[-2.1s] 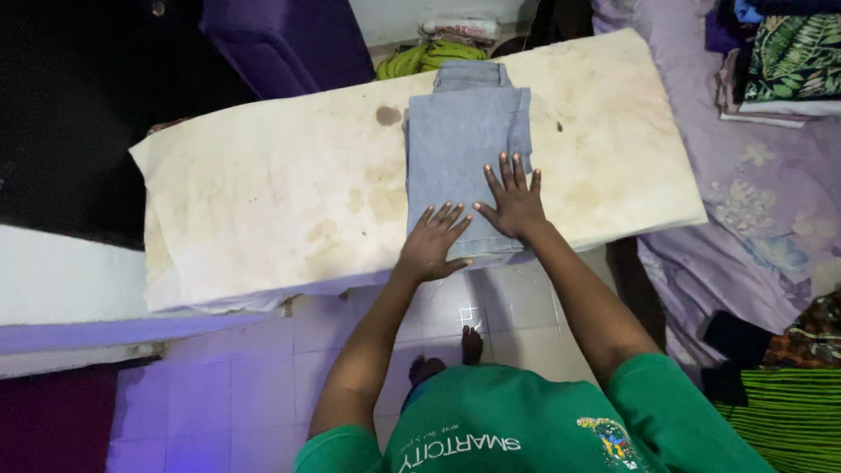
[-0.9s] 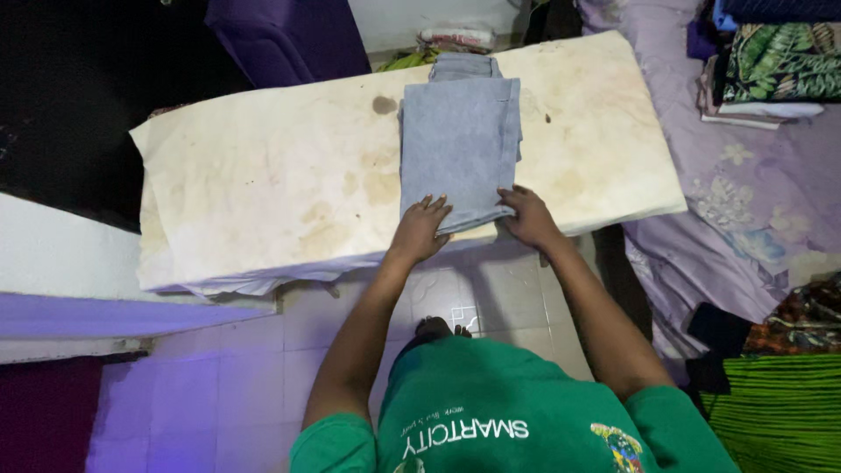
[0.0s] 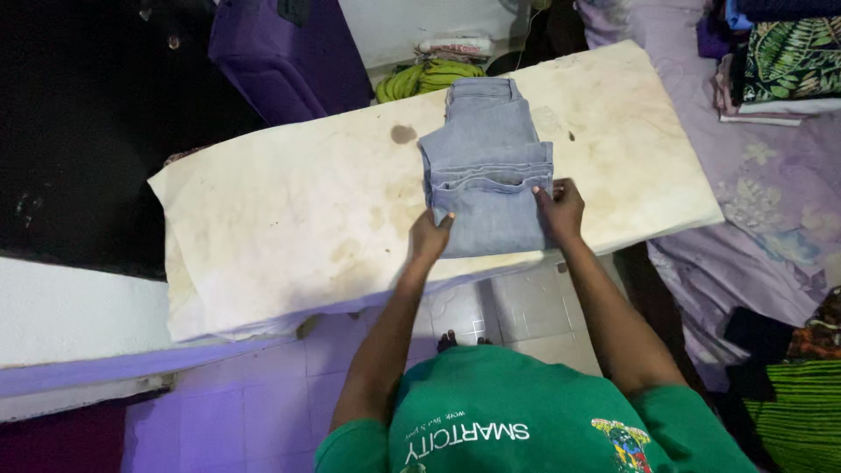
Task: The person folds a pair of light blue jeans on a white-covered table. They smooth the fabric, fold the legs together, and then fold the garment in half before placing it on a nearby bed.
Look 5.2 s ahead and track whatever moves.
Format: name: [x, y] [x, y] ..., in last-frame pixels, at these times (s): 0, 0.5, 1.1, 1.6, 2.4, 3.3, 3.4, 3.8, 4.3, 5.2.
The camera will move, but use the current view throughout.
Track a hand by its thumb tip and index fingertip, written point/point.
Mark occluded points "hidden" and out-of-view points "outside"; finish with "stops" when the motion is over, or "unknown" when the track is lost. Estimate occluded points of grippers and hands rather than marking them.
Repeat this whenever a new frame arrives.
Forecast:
left hand: [451, 217]/[439, 218] [488, 249]/[481, 206] [490, 236]/[472, 244] [449, 214]/[444, 206] [476, 241]/[476, 205] [468, 245]/[473, 222] [464, 269]/[475, 236] [430, 208]/[463, 230] [454, 242]/[451, 230] [459, 231]/[459, 255]
right hand: [536, 187]/[555, 181] [493, 252]/[501, 199] [530, 260]/[523, 241] [518, 138]/[537, 106] [501, 230]/[496, 196] [507, 226]/[507, 216] [518, 258]/[513, 238] [546, 268]/[535, 244] [535, 234]/[543, 199] [514, 267]/[493, 240]

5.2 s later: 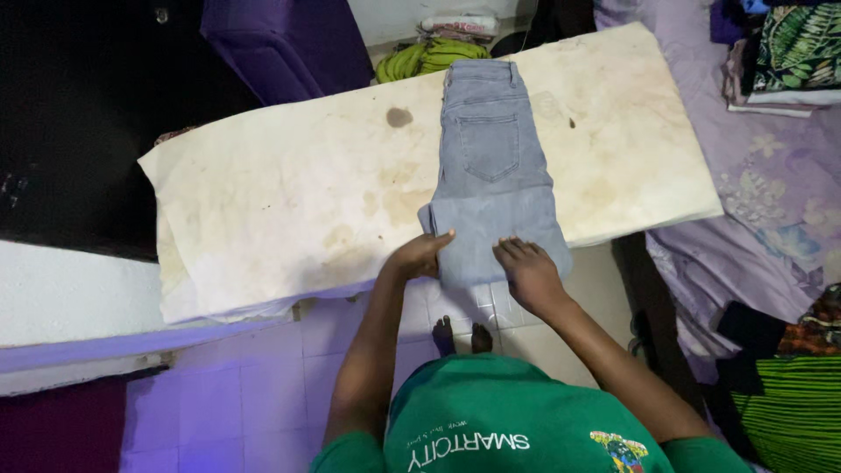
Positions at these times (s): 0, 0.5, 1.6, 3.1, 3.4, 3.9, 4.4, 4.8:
light blue jeans: [495, 177] [500, 190] [492, 203] [502, 155] [505, 155] [503, 154] [529, 169] [679, 154]
left hand: [458, 228]/[457, 252] [429, 189]/[468, 219] [443, 197]/[424, 224] [506, 143]/[493, 116] [502, 141]/[477, 111] [484, 131]/[444, 109] [500, 141]/[485, 144] [628, 124]/[579, 136]
right hand: [512, 268]/[491, 240] [508, 234]/[510, 211] [502, 256]/[494, 218] [523, 134]/[548, 117] [516, 140]/[552, 124] [528, 143]/[583, 117] [575, 157]/[593, 154] [755, 148]/[738, 148]

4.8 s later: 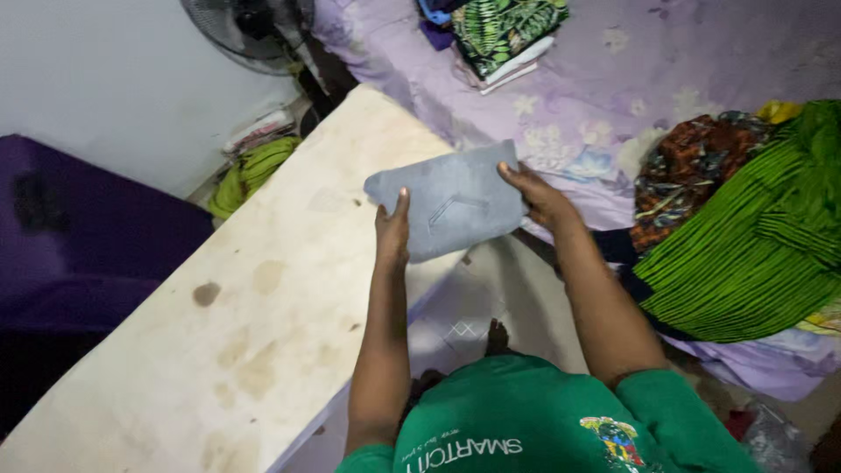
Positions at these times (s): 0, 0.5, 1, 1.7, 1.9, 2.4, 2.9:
light blue jeans: [453, 202] [559, 92] [557, 89] [548, 82] [558, 66] [560, 64] [556, 74]
left hand: [405, 191]/[383, 209] [511, 90]/[488, 110] [519, 104]/[503, 118] [515, 110]/[501, 109] [551, 91]/[536, 79] [556, 91]/[542, 72] [599, 144]/[604, 118]
right hand: [502, 169]/[499, 161] [605, 62]/[605, 78] [585, 63]/[592, 68] [556, 97]/[576, 65] [556, 92]/[564, 67] [560, 92]/[563, 69] [600, 146]/[610, 122]

